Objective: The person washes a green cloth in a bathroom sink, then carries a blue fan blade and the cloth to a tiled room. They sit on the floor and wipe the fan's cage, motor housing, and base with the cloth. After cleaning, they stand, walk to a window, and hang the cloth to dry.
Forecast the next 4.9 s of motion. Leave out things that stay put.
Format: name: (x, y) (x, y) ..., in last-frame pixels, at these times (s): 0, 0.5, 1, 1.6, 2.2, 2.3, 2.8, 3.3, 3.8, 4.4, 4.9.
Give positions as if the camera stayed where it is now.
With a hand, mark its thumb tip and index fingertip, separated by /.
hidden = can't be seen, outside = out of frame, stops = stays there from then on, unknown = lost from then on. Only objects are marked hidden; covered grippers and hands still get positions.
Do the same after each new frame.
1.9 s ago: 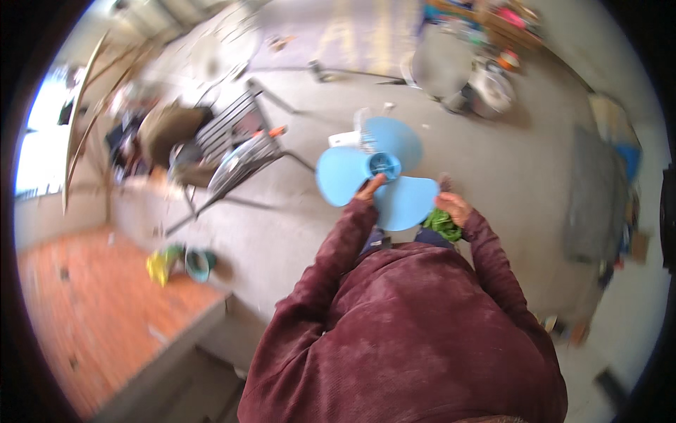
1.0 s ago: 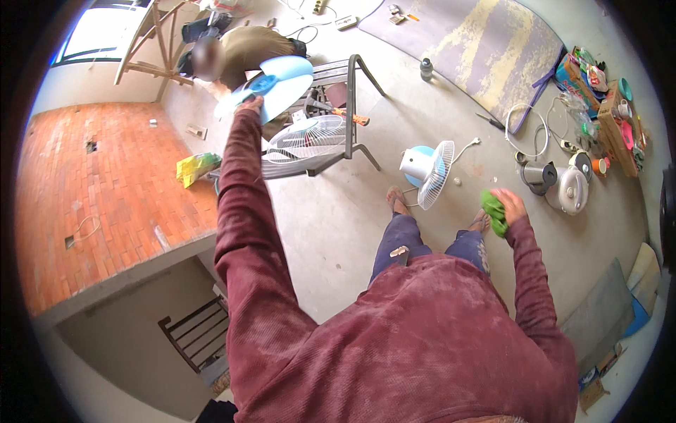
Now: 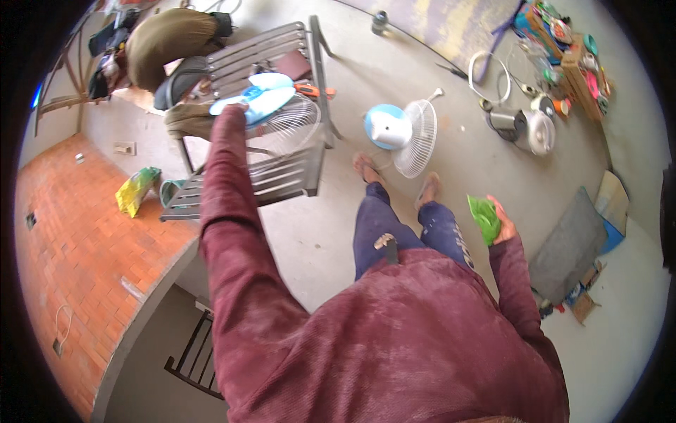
green cloth: (484, 219) (481, 179) (467, 146) (414, 121) (413, 116) (403, 123) (398, 125) (400, 134) (410, 122) (407, 124) (400, 130)
left hand: (238, 104)/(238, 106) (412, 254)/(408, 226) (435, 245)/(423, 234) (423, 157)/(393, 146) (429, 152)/(397, 140) (428, 152)/(396, 140) (425, 148)/(395, 135) (428, 143)/(398, 130) (426, 149)/(396, 134) (421, 156)/(390, 140) (421, 150)/(392, 137)
right hand: (497, 204)/(488, 194) (490, 171)/(482, 164) (475, 136)/(466, 133) (418, 132)/(415, 127) (413, 121)/(413, 114) (403, 139)/(403, 133) (399, 128)/(398, 122) (399, 145)/(404, 132) (417, 129)/(411, 123) (404, 120)/(400, 114) (395, 141)/(397, 133)

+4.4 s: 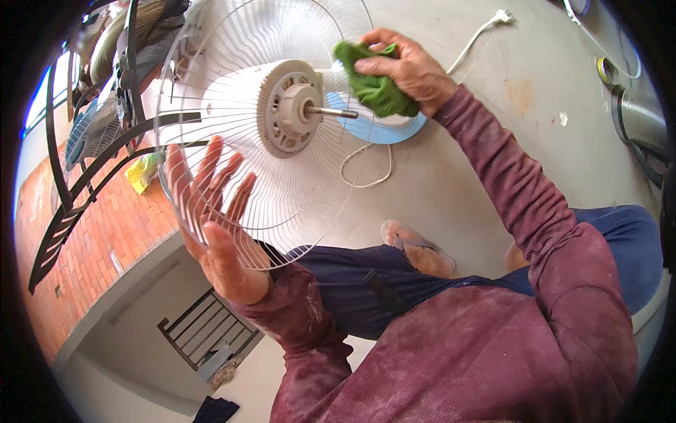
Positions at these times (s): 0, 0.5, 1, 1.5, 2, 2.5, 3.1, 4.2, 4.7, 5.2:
green cloth: (374, 80) (331, 97) (308, 120) (311, 145) (314, 136) (327, 135) (333, 148) (236, 125) (291, 189) (332, 28)
white table fan with blue base: (296, 108) (285, 100) (289, 100) (283, 100) (271, 108) (273, 111) (279, 113) (289, 142) (287, 122) (299, 112)
left hand: (206, 225)/(177, 153) (190, 202)/(168, 145) (205, 208)/(174, 141) (187, 212)/(170, 148) (163, 219)/(164, 162) (169, 234)/(167, 163) (177, 248)/(171, 164) (218, 269)/(185, 172) (192, 256)/(175, 176) (207, 250)/(183, 168)
right hand: (356, 69)/(350, 55) (315, 132)/(312, 109) (303, 137)/(299, 96) (317, 173)/(299, 136) (319, 169)/(290, 149) (340, 143)/(328, 120) (338, 158)/(323, 150) (246, 155)/(241, 125) (328, 199)/(306, 202) (345, 44)/(326, 29)

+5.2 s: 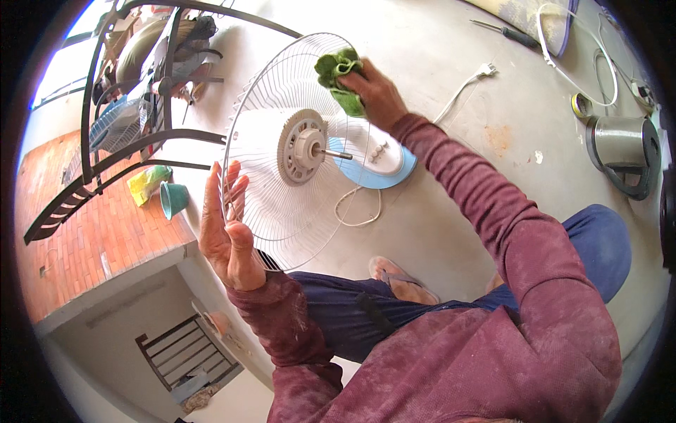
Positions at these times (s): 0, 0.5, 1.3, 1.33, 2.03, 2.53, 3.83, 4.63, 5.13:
green cloth: (341, 79) (284, 35) (387, 93) (395, 98) (356, 63) (361, 82) (379, 104) (345, 121) (365, 65)
white table fan with blue base: (308, 146) (284, 156) (282, 172) (281, 172) (294, 170) (319, 186) (330, 223) (337, 210) (315, 183)
left hand: (231, 228)/(212, 170) (250, 221)/(229, 173) (245, 231)/(227, 179) (246, 232)/(227, 179) (245, 248)/(243, 229) (225, 275)/(218, 260) (242, 273)/(243, 275) (256, 260)/(268, 258) (266, 215)/(257, 189)
right hand: (350, 94)/(337, 79) (307, 82)/(269, 45) (384, 121)/(385, 105) (391, 126)/(393, 109) (354, 54)/(347, 56) (360, 76)/(344, 78) (380, 103)/(368, 103) (371, 138)/(355, 130) (391, 108)/(377, 89)

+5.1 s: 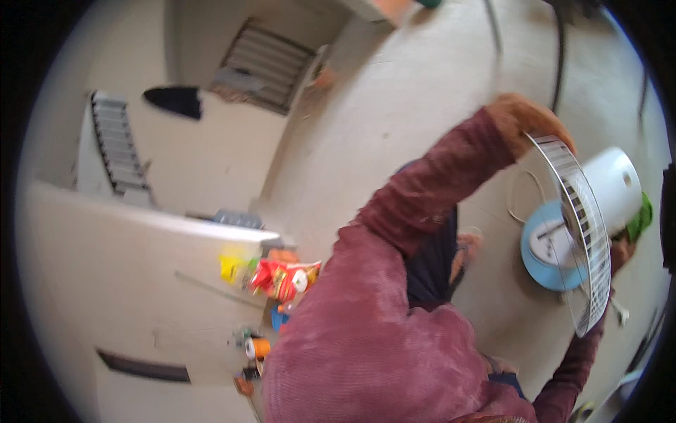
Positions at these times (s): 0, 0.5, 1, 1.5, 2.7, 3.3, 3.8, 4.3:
green cloth: (638, 218) (623, 233) (573, 211) (608, 193) (622, 212) (596, 350) (622, 318) (652, 303)
white table fan with blue base: (583, 217) (598, 178) (594, 151) (607, 182) (629, 256) (632, 244) (633, 242) (620, 245)
left hand: (546, 161)/(566, 150) (585, 72)/(579, 54) (619, 72)/(613, 53) unknown
right hand: (609, 243)/(622, 229) (612, 244)/(623, 229) (559, 206)/(570, 190) (595, 185)/(607, 185) (629, 225)/(648, 221) (617, 370)/(626, 350) (641, 308)/(647, 288) unknown

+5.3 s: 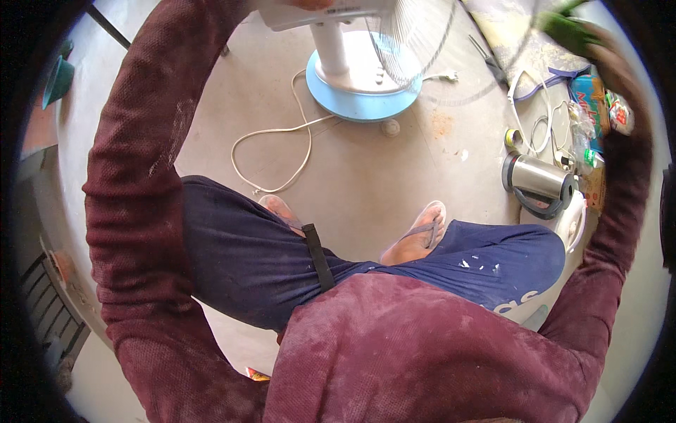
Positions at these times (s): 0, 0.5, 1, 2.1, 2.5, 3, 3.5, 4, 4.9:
green cloth: (568, 30) (372, 66) (345, 111) (368, 72) (363, 26) (355, 99) (342, 106) (403, 38) outside
white table fan with blue base: (354, 26) (387, 2) (400, 21) outside (318, 35) (290, 46) (288, 43) (220, 49) hidden
left hand: (325, 5)/outside outside (387, 11)/outside outside (237, 53)/outside (215, 98)/(216, 20) (276, 76)/(263, 40) (263, 36)/(280, 34) unknown
right hand: (540, 72)/(529, 58) (375, 52)/(378, 39) (360, 100)/(355, 85) (368, 87)/(364, 73) (365, 30)/(360, 26) (364, 109)/(356, 97) (353, 114)/(347, 109) (403, 41)/(406, 37) unknown

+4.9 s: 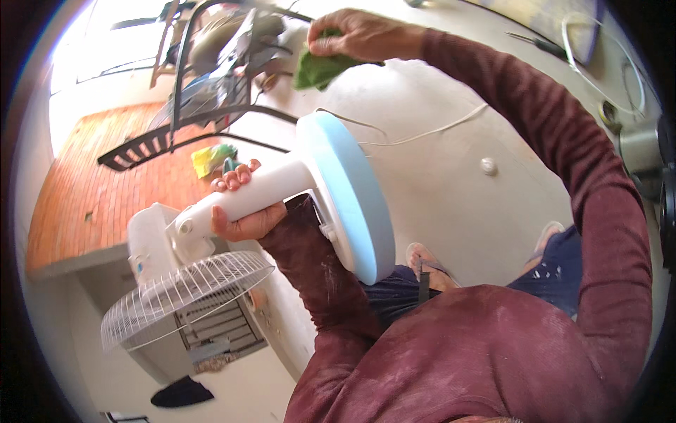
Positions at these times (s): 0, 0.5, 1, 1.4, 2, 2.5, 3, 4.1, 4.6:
green cloth: (322, 66) (297, 143) (261, 147) (360, 162) (255, 164) (232, 164) (216, 172) (291, 125) (293, 132)
white table fan with blue base: (211, 220) (233, 243) (226, 221) (225, 214) (244, 207) (244, 196) (254, 207) (271, 174) (285, 159)
left hand: (215, 213)/(219, 188) (229, 229)/(232, 218) (232, 204)/(241, 193) (259, 180)/(257, 176) (301, 169)/(283, 145) (331, 187)/(319, 136) (347, 188)/(343, 164) (329, 195)/(340, 169) (336, 154)/(339, 136)
right hand: (312, 54)/(312, 53) (271, 148)/(279, 144) (265, 132)/(274, 121) (357, 191)/(362, 184) (278, 172)/(253, 161) (268, 160)/(245, 170) (246, 153)/(214, 160) (278, 118)/(295, 119) (327, 185)/(311, 181)

